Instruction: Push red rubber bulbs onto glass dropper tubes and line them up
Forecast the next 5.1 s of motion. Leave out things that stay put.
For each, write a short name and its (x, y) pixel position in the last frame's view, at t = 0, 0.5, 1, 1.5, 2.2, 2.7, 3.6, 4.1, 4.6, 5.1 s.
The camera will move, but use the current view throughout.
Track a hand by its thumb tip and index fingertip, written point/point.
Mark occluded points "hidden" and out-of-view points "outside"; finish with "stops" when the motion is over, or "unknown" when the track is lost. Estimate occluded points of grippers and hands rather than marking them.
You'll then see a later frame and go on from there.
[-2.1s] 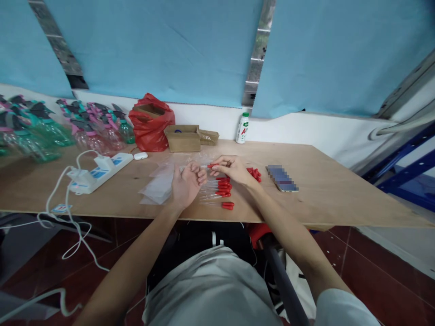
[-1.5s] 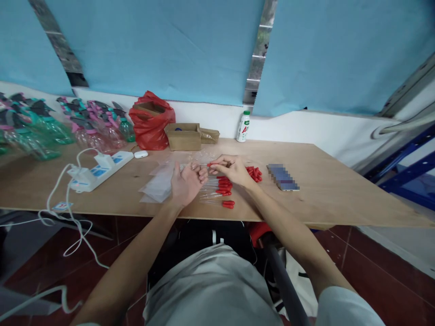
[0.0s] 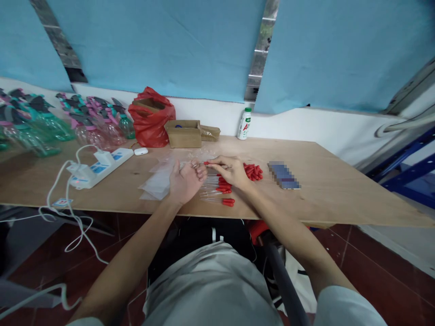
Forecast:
red rubber bulb: (207, 163) (218, 161) (217, 167) (218, 164) (217, 169) (215, 168) (216, 166) (215, 171) (214, 169) (222, 174)
glass dropper tube: (198, 166) (206, 165) (208, 171) (209, 169) (209, 173) (209, 172) (208, 171) (207, 174) (206, 172) (211, 172)
left hand: (177, 156)/(192, 165) (197, 167)/(201, 165) (210, 174)/(212, 178) (209, 171)/(212, 177) (210, 173)/(212, 180) (210, 172)/(211, 180) (211, 172)/(213, 173) (212, 174)/(215, 176) (211, 172)/(214, 173) (208, 173)/(211, 172)
right hand: (210, 167)/(206, 165) (217, 163)/(215, 160) (219, 168)/(217, 167) (219, 168)/(215, 164) (219, 169)/(217, 169) (218, 170)/(217, 169) (219, 169)/(216, 165) (218, 171)/(217, 170) stops

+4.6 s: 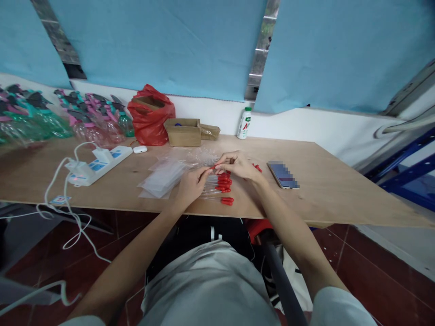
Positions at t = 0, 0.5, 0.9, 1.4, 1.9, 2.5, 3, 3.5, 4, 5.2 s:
red rubber bulb: (213, 168) (222, 173) stops
glass dropper tube: hidden hidden hidden hidden hidden (212, 163) (206, 168) stops
red rubber bulb: hidden hidden hidden hidden hidden hidden hidden (228, 170) (226, 165) (213, 163)
left hand: (210, 171)/(214, 172) (207, 172)/(210, 171) (202, 169)/(204, 166) (200, 168)/(202, 168) (200, 168)/(203, 167) (200, 168)/(202, 167) (205, 170)/(207, 172) (202, 168)/(205, 170) (205, 168)/(209, 170) (205, 168)/(210, 164)
right hand: (217, 168)/(216, 167) (220, 170)/(217, 167) (218, 169)/(219, 172) (212, 163)/(210, 164) (214, 166)/(210, 166) (219, 166)/(213, 165) (211, 170)/(210, 168) (220, 161)/(227, 163) (227, 166)/(226, 165) (212, 165)/(211, 164)

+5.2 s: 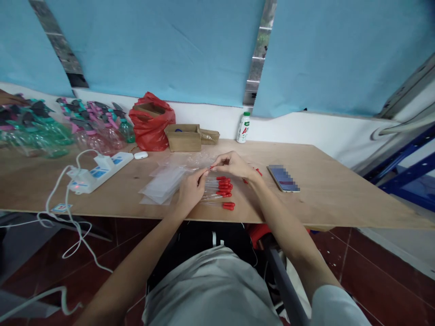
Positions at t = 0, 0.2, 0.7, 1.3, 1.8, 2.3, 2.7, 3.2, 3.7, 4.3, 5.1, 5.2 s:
left hand: (205, 173)/(210, 169) (206, 174)/(210, 170) (208, 177)/(213, 176) (206, 172)/(209, 175) (206, 174)/(209, 181) (206, 174)/(209, 179) (207, 173)/(209, 175) (206, 174)/(210, 179) (206, 174)/(209, 179) (205, 172)/(209, 173) stops

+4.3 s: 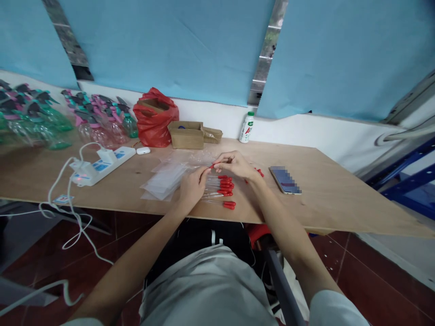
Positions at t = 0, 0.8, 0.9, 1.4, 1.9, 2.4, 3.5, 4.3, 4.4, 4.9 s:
red rubber bulb: (212, 166) (211, 165) (211, 167) (223, 177) (223, 177) (223, 177) (223, 177) (223, 177) (223, 177) hidden
glass dropper tube: hidden hidden hidden hidden (216, 165) (210, 163) (206, 169) (205, 169) (204, 169) (195, 166)
red rubber bulb: hidden hidden hidden hidden hidden hidden (236, 167) (221, 161) (220, 161) (206, 171)
left hand: (207, 170)/(211, 171) (205, 169)/(209, 171) (207, 171)/(208, 172) (205, 172)/(207, 172) (204, 170)/(206, 170) (205, 171)/(207, 166) (207, 171)/(208, 171) (203, 169)/(207, 173) (202, 169)/(205, 172) (192, 164)/(196, 167)
right hand: (215, 168)/(213, 166) (212, 165)/(212, 163) (212, 169)/(213, 167) (218, 176)/(217, 176) (221, 167)/(220, 168) (218, 164)/(217, 164) (236, 164)/(236, 166) (222, 165)/(218, 163) (220, 164)/(217, 162) (202, 178)/(205, 174)

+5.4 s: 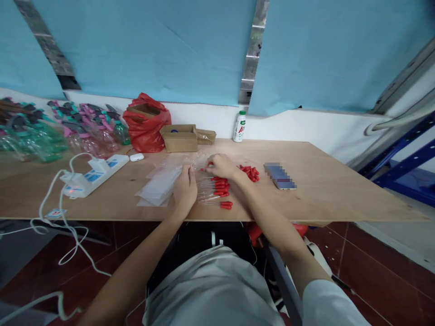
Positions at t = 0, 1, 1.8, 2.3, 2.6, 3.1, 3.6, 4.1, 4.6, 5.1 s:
glass dropper tube: (192, 169) (201, 170) (203, 170) (202, 173) stops
left hand: (192, 169)/(195, 171) (199, 171)/(204, 174) (202, 172)/(207, 172) (202, 175)/(207, 172) (204, 177)/(207, 176) stops
right hand: (206, 169)/(207, 169) (218, 154)/(217, 155) (206, 169)/(207, 166) (205, 172)/(207, 169) (207, 176)/(207, 175) (211, 170)/(209, 167) (210, 173)/(207, 170) stops

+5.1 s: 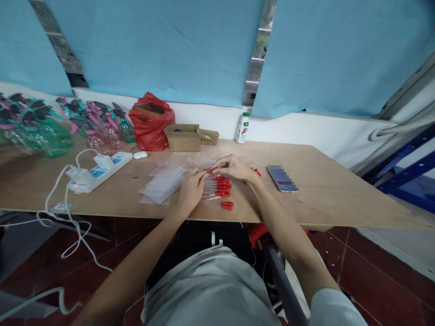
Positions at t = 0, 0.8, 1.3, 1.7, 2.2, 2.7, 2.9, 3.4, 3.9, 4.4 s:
red rubber bulb: (211, 170) (219, 177) stops
glass dropper tube: hidden hidden hidden (216, 165) (209, 167) (204, 171) stops
red rubber bulb: hidden hidden hidden hidden hidden hidden hidden (237, 167) (210, 166) (210, 168)
left hand: (207, 174)/(210, 176) (207, 178)/(210, 177) (206, 176)/(209, 179) (205, 176)/(208, 179) (204, 172)/(205, 166) (203, 173)/(207, 172) (204, 173)/(206, 173) (204, 173)/(206, 174) (204, 172)/(207, 175) (206, 173)/(210, 172)
right hand: (213, 174)/(211, 171) (221, 178)/(220, 176) (220, 161)/(218, 163) (221, 168)/(218, 169) (215, 167)/(214, 166) (229, 158)/(227, 158) (237, 164)/(237, 164) (235, 167)/(236, 167) (211, 168)/(210, 167) (210, 170)/(211, 169)

